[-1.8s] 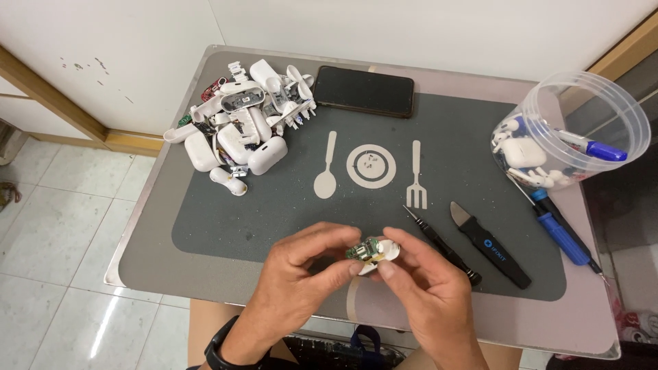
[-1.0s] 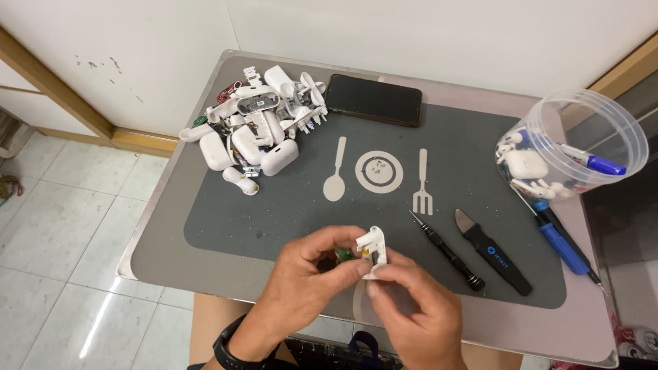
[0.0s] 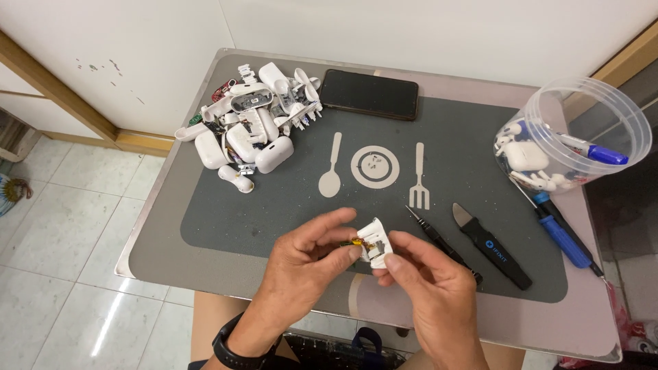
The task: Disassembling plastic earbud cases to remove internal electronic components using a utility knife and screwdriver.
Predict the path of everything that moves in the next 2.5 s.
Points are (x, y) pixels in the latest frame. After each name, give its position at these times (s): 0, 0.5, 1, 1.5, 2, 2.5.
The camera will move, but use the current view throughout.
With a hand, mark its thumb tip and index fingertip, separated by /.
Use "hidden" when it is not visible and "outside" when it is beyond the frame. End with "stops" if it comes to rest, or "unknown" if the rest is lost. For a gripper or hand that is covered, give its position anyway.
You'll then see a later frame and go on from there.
white inner case housing with green circuit board: (374, 244) (374, 241) (362, 247) (358, 240) (356, 237) (361, 235)
small yellow-taped battery: (357, 243) (330, 226) (321, 229) (321, 233) (318, 230) (311, 223)
left hand: (358, 253)/(356, 214) (330, 232)/(333, 215) (317, 232)/(334, 207) (332, 244)/(344, 209) (328, 238)/(334, 210) (311, 225)/(313, 202)
right hand: (389, 259)/(390, 234) (392, 248)/(386, 231) (375, 261)/(376, 244) (377, 255)/(381, 231) (367, 254)/(363, 232) (370, 253)/(369, 228)

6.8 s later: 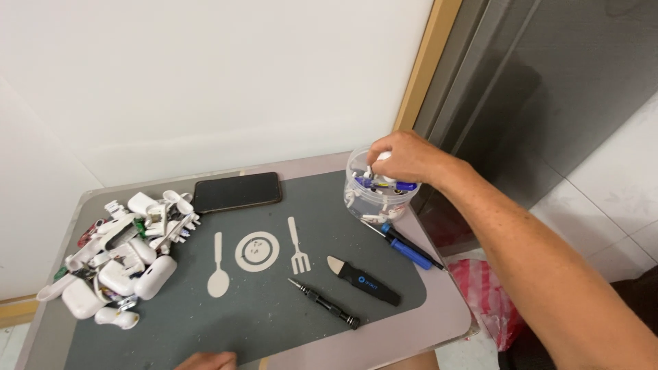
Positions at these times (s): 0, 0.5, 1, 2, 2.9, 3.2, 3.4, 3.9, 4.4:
white earbud charging case: (382, 160) (389, 176) (376, 177) (257, 350) (244, 364) (247, 369) (245, 360) (225, 355) (206, 353)
black iFixit prying knife: (364, 281) (364, 281) (364, 281) (364, 281) (364, 281) (364, 281) (364, 281) (356, 268) outside
right hand: (380, 168)/(368, 170) (370, 171)/(355, 166) (360, 132)/(345, 133) (271, 366)/(265, 316) (265, 362)/outside (271, 345)/outside (271, 343)/outside (370, 283)/(356, 255) outside/(279, 345)

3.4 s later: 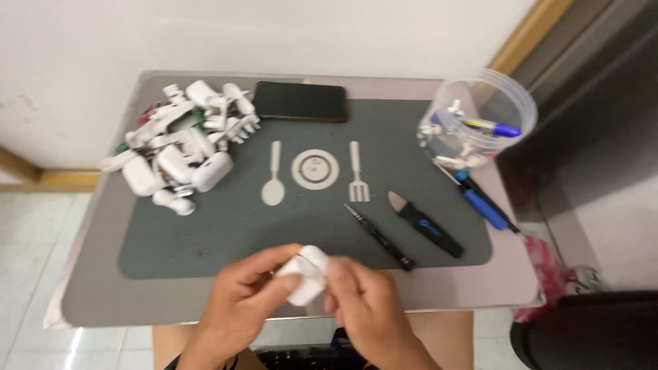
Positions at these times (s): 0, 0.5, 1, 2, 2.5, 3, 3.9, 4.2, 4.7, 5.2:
white earbud charging case: (303, 275) (282, 265) (270, 260) (294, 263) (293, 257) (280, 267) (272, 256) (262, 266) (263, 268) (285, 278)
black iFixit prying knife: (426, 225) (422, 213) (335, 308) (330, 284) (313, 281) (330, 310) (315, 265) (301, 290) (296, 292) (326, 314)
left hand: (295, 278)/(304, 252) (267, 241)/(282, 231) (248, 230)/(271, 247) (295, 239)/(299, 248) (279, 234)/(282, 263) (285, 252)/(292, 248) (251, 236)/(271, 246) (238, 237)/(266, 251) (248, 243)/(265, 256) (278, 256)/(282, 253)
right hand: (335, 267)/(327, 298) (434, 232)/(427, 199) (342, 304)/(337, 270) (318, 287)/(353, 299) (307, 288)/(336, 300) (294, 284)/(311, 313) (307, 262)/(334, 291) (289, 292)/(291, 326) (283, 296)/(281, 328) (301, 307)/(300, 327)

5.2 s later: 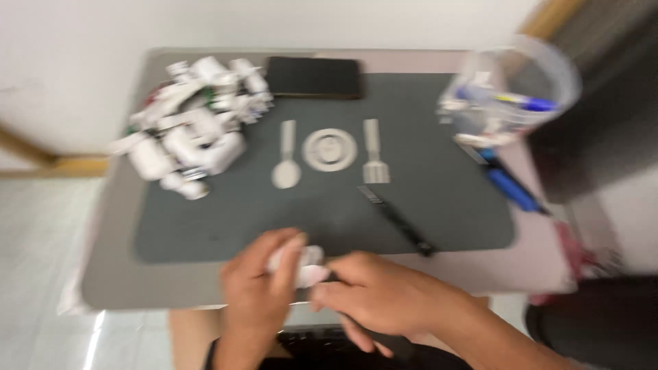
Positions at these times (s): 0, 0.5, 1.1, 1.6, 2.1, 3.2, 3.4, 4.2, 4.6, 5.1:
white earbud charging case: (300, 265) (298, 252) (298, 240) (279, 234) (291, 244) (292, 254) (293, 258) (287, 252) (290, 246) (281, 238)
black iFixit prying knife: (344, 303) (307, 267) (368, 226) (412, 192) stops
blue-handled screwdriver: (504, 182) (504, 182) (504, 182) (504, 182) (495, 185) (359, 301) (362, 321) (340, 284) (331, 292) (323, 285)
left hand: (293, 243)/(296, 239) (287, 222)/(284, 230) (279, 213)/(294, 219) (281, 223)/(280, 218) (298, 232)/(289, 214) (290, 229)/(300, 237) (310, 241)/(303, 242) (300, 222)/(301, 239) (307, 216)/(305, 232) (296, 216)/(284, 225)
right hand: (318, 296)/(318, 316) (315, 293)/(322, 298) (358, 234)/(362, 220) (409, 200)/(408, 174) (500, 198)/(499, 186) (343, 314)/(330, 287) (333, 297)/(307, 306) (331, 277)/(341, 308) (329, 284)/(359, 300) (322, 276)/(353, 293)

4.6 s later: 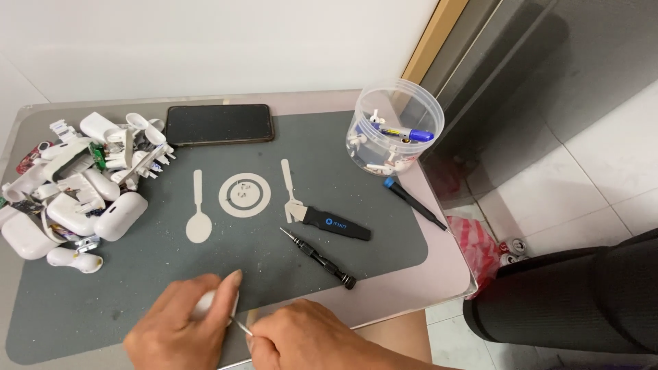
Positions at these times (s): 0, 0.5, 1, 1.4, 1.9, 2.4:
white earbud charging case: (213, 305) (205, 297) (213, 277) (199, 290) (201, 291) (178, 283)
blue-handled screwdriver: (262, 344) (251, 343) (260, 339) (266, 336) (268, 326) (353, 231)
left hand: (229, 269)/(229, 287) (221, 269)/(208, 281) (222, 255)/(213, 258) (174, 260)/(202, 279) (208, 270)/(205, 272) (171, 279)/(162, 259)
right hand: (259, 337)/(291, 347) (250, 331)/(282, 343) (246, 317)/(258, 334) (263, 319)/(244, 327) (265, 312)/(291, 333) (351, 231)/(347, 211)

